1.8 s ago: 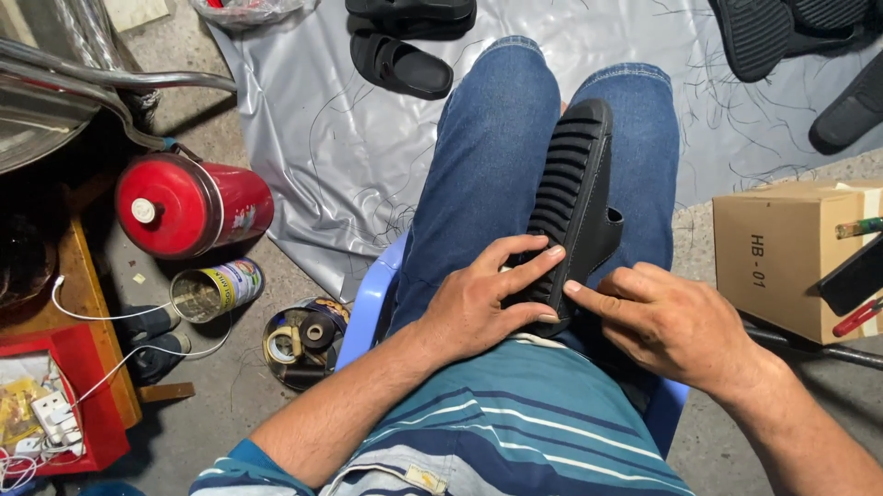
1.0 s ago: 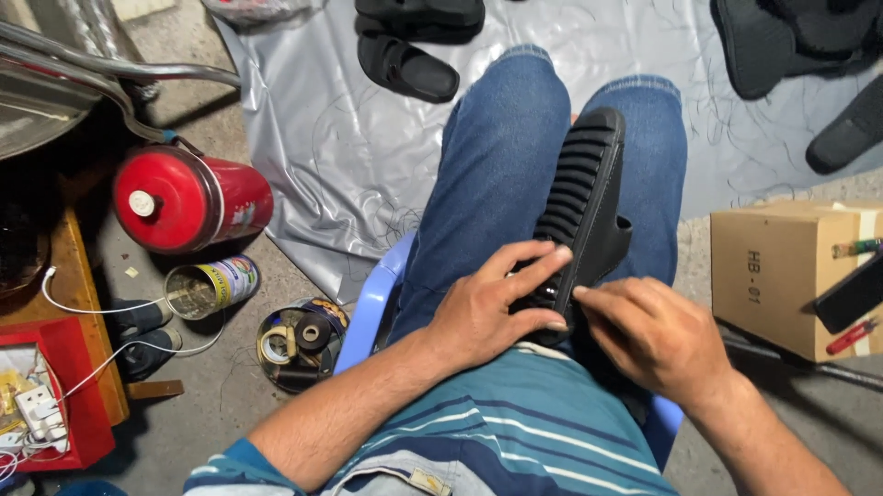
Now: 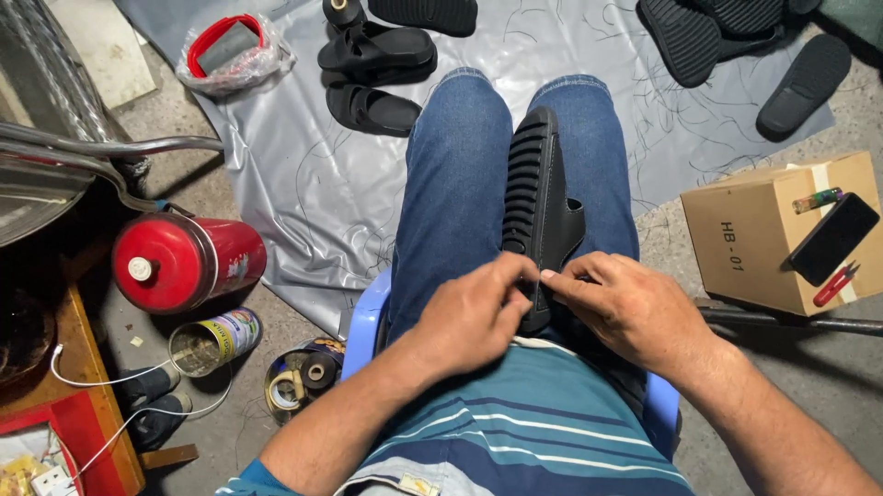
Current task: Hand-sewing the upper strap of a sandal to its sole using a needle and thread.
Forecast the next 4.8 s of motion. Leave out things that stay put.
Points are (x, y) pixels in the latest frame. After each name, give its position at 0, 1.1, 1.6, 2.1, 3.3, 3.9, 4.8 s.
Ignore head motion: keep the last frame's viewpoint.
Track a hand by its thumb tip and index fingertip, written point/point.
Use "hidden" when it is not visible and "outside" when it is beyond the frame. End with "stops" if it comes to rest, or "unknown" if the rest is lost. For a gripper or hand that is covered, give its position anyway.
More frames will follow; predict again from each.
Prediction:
hooked sewing needle (awl): hidden (615, 290) (578, 292) hidden (584, 292) (547, 276) hidden
left hand: (518, 303)/(534, 269) (524, 298)/(530, 290) (533, 311)/(540, 303) (528, 311)/(533, 304) (488, 300)/(515, 273) (509, 293)/(510, 237) (528, 299)/(529, 236)
right hand: (571, 298)/(547, 284) (583, 293)/(582, 296) (578, 303)/(574, 292) (811, 239)/(828, 215) (563, 290)/(552, 270) (591, 297)/(549, 269) (585, 301)/(549, 269)

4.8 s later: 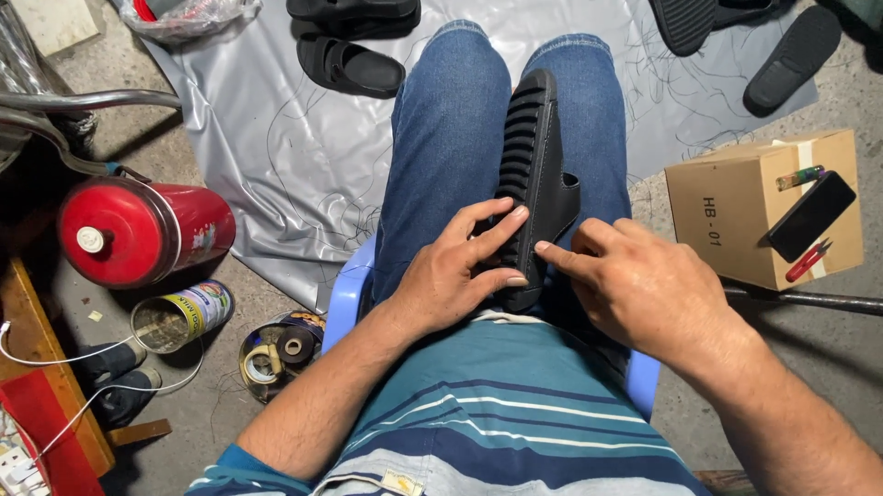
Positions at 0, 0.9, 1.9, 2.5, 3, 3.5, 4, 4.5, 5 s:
hooked sewing needle (awl): hidden (533, 247) hidden (615, 268) (551, 269) (567, 255) (583, 240) (584, 242) (563, 245)
left hand: (519, 279)/(523, 212) (478, 277)/(484, 264) (485, 275)/(546, 236) (547, 260)/(552, 252) (525, 288)/(531, 279) (501, 280)/(515, 250) (519, 387)/(532, 391) (485, 266)/(520, 240) (383, 209)/(374, 187)
right hand: (577, 281)/(541, 248) (565, 273)/(542, 246) (580, 296)/(544, 251) (600, 295)/(585, 221) (557, 282)/(554, 269) unknown

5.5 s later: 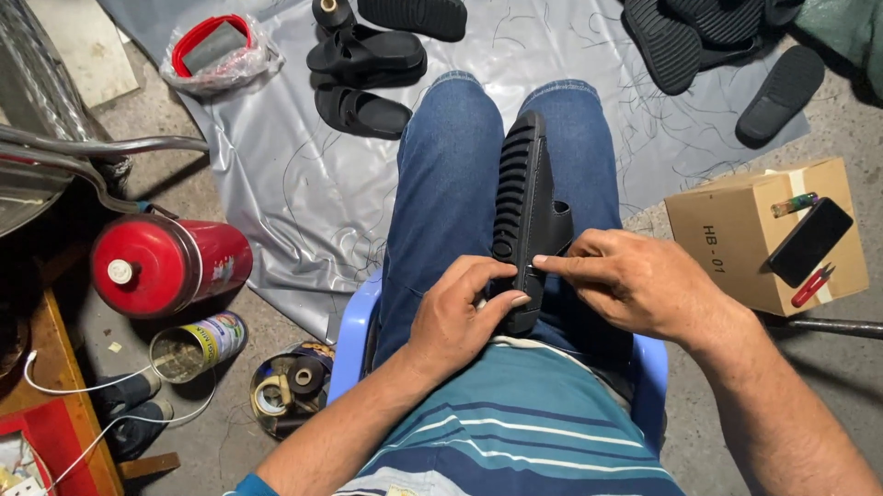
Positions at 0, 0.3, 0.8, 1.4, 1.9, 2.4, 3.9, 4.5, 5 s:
hooked sewing needle (awl): (534, 267) (535, 268) (533, 265) (538, 260) hidden hidden (563, 266) (570, 258) (575, 252)
left hand: (520, 296)/(513, 268) (520, 294)/(512, 268) (524, 296)/(523, 272) (474, 291)/(480, 285) (505, 270)/(513, 247) (512, 282)/(538, 245) (525, 290)/(532, 286) (495, 313)/(510, 300) (501, 364)/(527, 370)
right hand: (579, 283)/(543, 267) (577, 281)/(540, 266) (565, 280)/(542, 265) (565, 282)/(543, 257) (569, 286)/(545, 259) (644, 295)/(604, 246) (566, 282)/(559, 272) (713, 222)/(723, 200) (551, 248)/(543, 237)

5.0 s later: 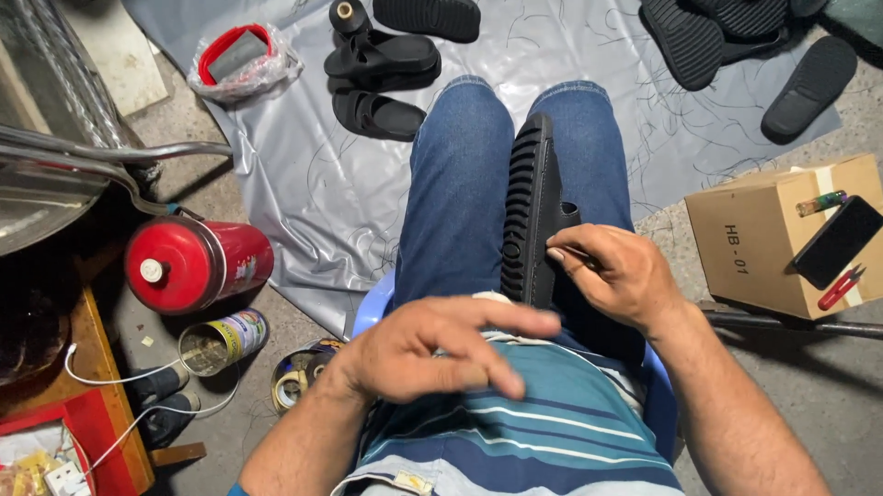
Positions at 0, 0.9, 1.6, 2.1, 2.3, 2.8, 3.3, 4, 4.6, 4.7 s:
hooked sewing needle (awl): (579, 258) (557, 265) (542, 262) (534, 263) (531, 263) (536, 261) hidden hidden (587, 271) (578, 283)
left hand: (498, 368)/(523, 374) (389, 225)/(379, 223) (526, 290)/(518, 268) (524, 291)/(523, 273) (519, 290)/(521, 272) (493, 291)/(500, 277) (505, 266)/(513, 256) (502, 277)/(539, 241) (540, 268)/(545, 258) (535, 278)/(540, 268)
right hand: (555, 254)/(548, 243) (600, 290)/(562, 258) (588, 282)/(544, 255) (574, 280)/(541, 259) (563, 275)/(538, 258) (556, 278)/(541, 253) (565, 289)/(541, 258) (646, 303)/(601, 255) (561, 276)/(554, 267) (559, 286)/(559, 288)

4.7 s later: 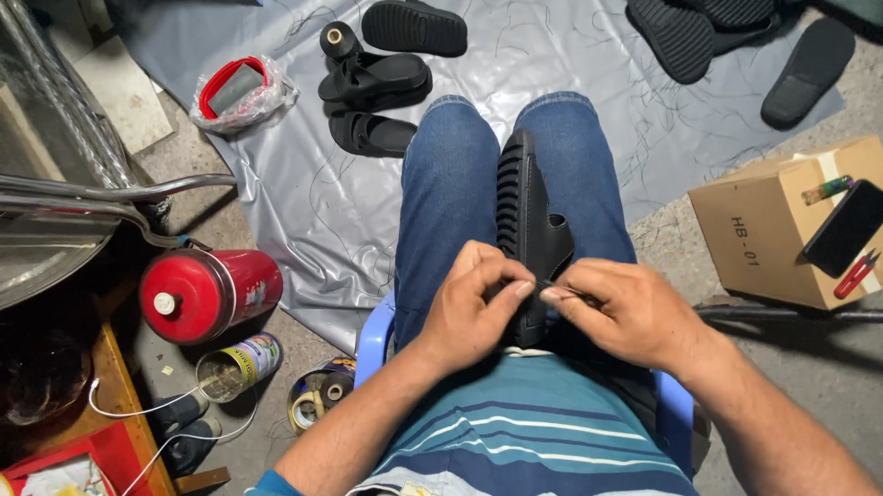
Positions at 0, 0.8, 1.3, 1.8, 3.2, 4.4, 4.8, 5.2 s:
hooked sewing needle (awl): (571, 292) (576, 270) (579, 257) (584, 265) (536, 265) hidden (520, 261) (536, 264)
left hand: (527, 290)/(532, 280) (497, 305)/(509, 268) (502, 369)/(520, 342) (481, 293)/(501, 271) (521, 297)/(514, 272) (528, 299)/(518, 276) (530, 296)/(519, 271) (455, 300)/(462, 300)
right hand: (553, 297)/(553, 298) (667, 245)/(669, 212) (551, 249)/(545, 240) (553, 271)/(545, 258) (577, 280)/(539, 260) (568, 283)/(541, 263) (542, 269)/(544, 259) (566, 282)/(545, 259)

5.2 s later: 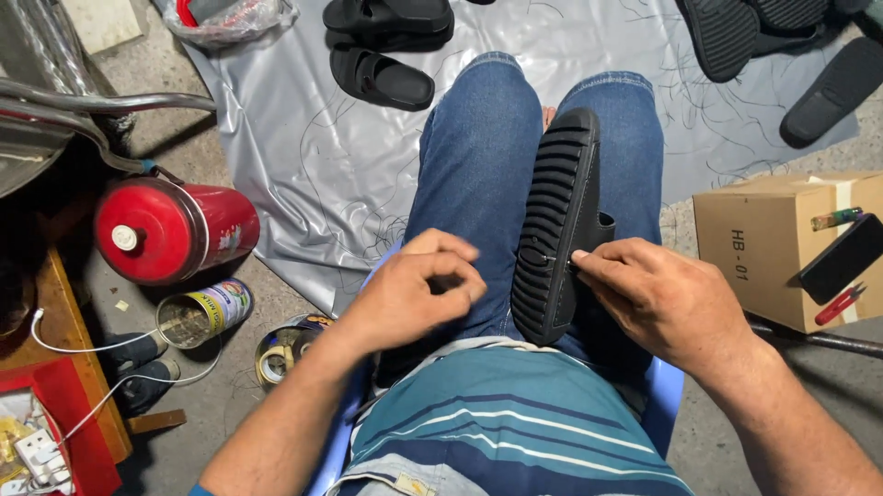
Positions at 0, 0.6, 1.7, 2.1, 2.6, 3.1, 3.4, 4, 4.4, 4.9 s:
black slide sandal with ribbed sole: (559, 225) (565, 219) (567, 236) (571, 241) (567, 238) (558, 224) (565, 222) (566, 226) (561, 223) (563, 217)
hooked sewing needle (awl): (564, 260) hidden (614, 271) (587, 273) (602, 274) (619, 274) (611, 256) (623, 284) (571, 252) (569, 250)
left hand: (476, 290)/(482, 290) (525, 283)/(574, 244) (572, 276)/(578, 265) (561, 309)/(563, 294) (550, 309)/(556, 299) (501, 285)/(512, 266) (539, 418)/(568, 405) (499, 282)/(520, 262) (535, 275)/(538, 237) (552, 281)/(547, 252)
right hand: (594, 284)/(576, 256) (591, 291)/(575, 257) (602, 286)/(598, 242) (585, 288)/(585, 269) (638, 262)/(638, 247) (596, 277)/(592, 261) (584, 238)/(579, 230) (596, 301)/(586, 262) (615, 285)/(577, 246) (618, 275)/(574, 243)

